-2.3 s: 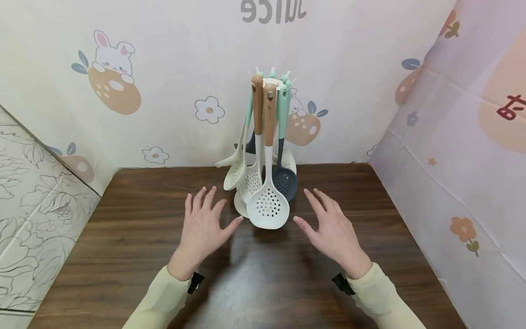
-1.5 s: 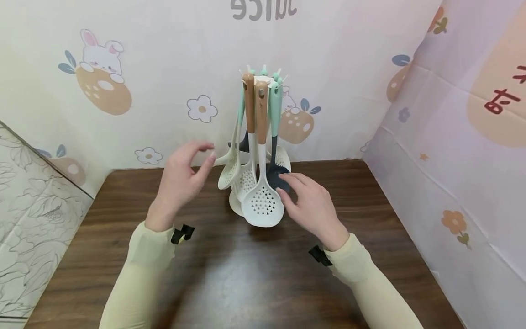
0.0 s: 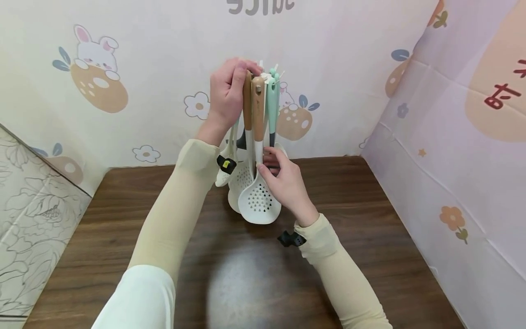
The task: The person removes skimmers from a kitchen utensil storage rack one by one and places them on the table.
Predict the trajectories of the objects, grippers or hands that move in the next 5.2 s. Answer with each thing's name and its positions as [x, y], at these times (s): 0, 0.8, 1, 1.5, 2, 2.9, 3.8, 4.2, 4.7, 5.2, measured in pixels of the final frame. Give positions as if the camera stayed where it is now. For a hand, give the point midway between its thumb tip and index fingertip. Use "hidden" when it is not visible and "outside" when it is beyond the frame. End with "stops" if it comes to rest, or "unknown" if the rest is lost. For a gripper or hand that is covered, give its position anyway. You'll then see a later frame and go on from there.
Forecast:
white skimmer with wooden handle: [259, 174] [257, 175] [257, 175] [265, 174] [273, 179] [298, 199] [299, 203] [300, 209] [297, 216] [294, 220]
right hand: [268, 157] [260, 161] [260, 161] [267, 159] [275, 165] [302, 180] [302, 184] [302, 192] [298, 201] [297, 202]

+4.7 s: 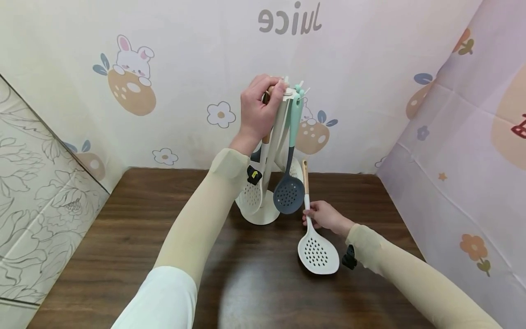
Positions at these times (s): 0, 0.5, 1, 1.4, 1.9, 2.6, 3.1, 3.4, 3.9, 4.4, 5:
dark gray skimmer with mint handle: [289, 163] [289, 163] [289, 163] [289, 163] [289, 163] [289, 163] [288, 165] [286, 169] [285, 173] [280, 177] [275, 180]
left hand: [291, 83] [291, 83] [289, 84] [291, 84] [290, 84] [290, 84] [289, 84] [286, 87] [282, 87] [276, 85] [289, 89]
right hand: [312, 214] [310, 215] [310, 213] [313, 214] [319, 173] [304, 147] [292, 152] [290, 156] [287, 162] [282, 166] [279, 167]

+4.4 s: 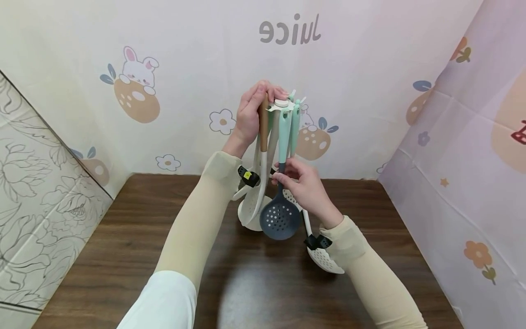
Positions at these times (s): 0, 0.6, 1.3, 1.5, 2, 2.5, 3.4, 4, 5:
dark gray skimmer with mint handle: [281, 183] [277, 185] [281, 186] [282, 186] [284, 184] [294, 187] [323, 199] [338, 214] [342, 230]
left hand: [276, 93] [288, 97] [290, 101] stops
right hand: [282, 172] [280, 173] [282, 173] [283, 172] [286, 170] [298, 172] [325, 178] [341, 194] [342, 215]

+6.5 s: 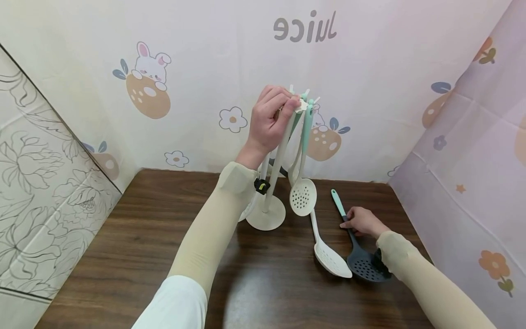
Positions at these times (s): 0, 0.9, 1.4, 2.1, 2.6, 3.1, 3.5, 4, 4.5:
dark gray skimmer with mint handle: [353, 239] [353, 239] [352, 238] [352, 239] [353, 239] [355, 240] [356, 239] [379, 257] [379, 257]
left hand: [305, 103] [298, 103] [288, 99] [284, 96] [284, 90] [290, 100] stops
right hand: [355, 225] [354, 224] [355, 225] [354, 225] [354, 225] [354, 226] [355, 221] [334, 183] [307, 168]

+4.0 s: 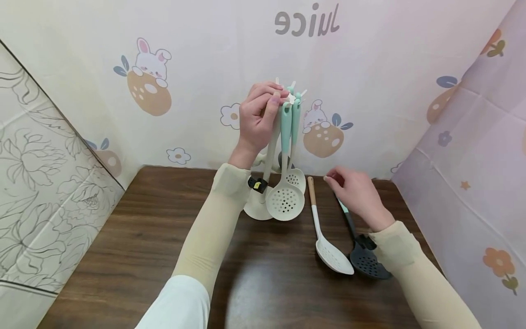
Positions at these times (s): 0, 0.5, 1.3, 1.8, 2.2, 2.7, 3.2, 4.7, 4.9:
cream round skimmer with mint handle: [284, 169] [284, 169] [284, 168] [283, 174] [285, 177] [287, 174] [292, 177] [322, 188] [326, 189]
right hand: [336, 180] [309, 165] [292, 159] [286, 166] [286, 168] [288, 165] [293, 168] [327, 171] [332, 172]

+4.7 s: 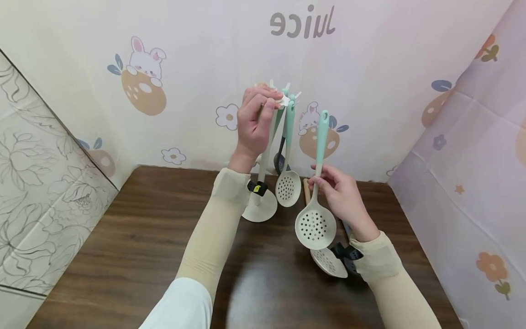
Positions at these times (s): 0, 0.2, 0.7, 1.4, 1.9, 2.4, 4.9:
cream round skimmer with mint handle: [316, 190] [321, 191] [336, 198] [358, 207] [374, 213] [389, 221] [381, 243]
right hand: [322, 173] [326, 174] [340, 179] [362, 188] [377, 192] [390, 202] [383, 230]

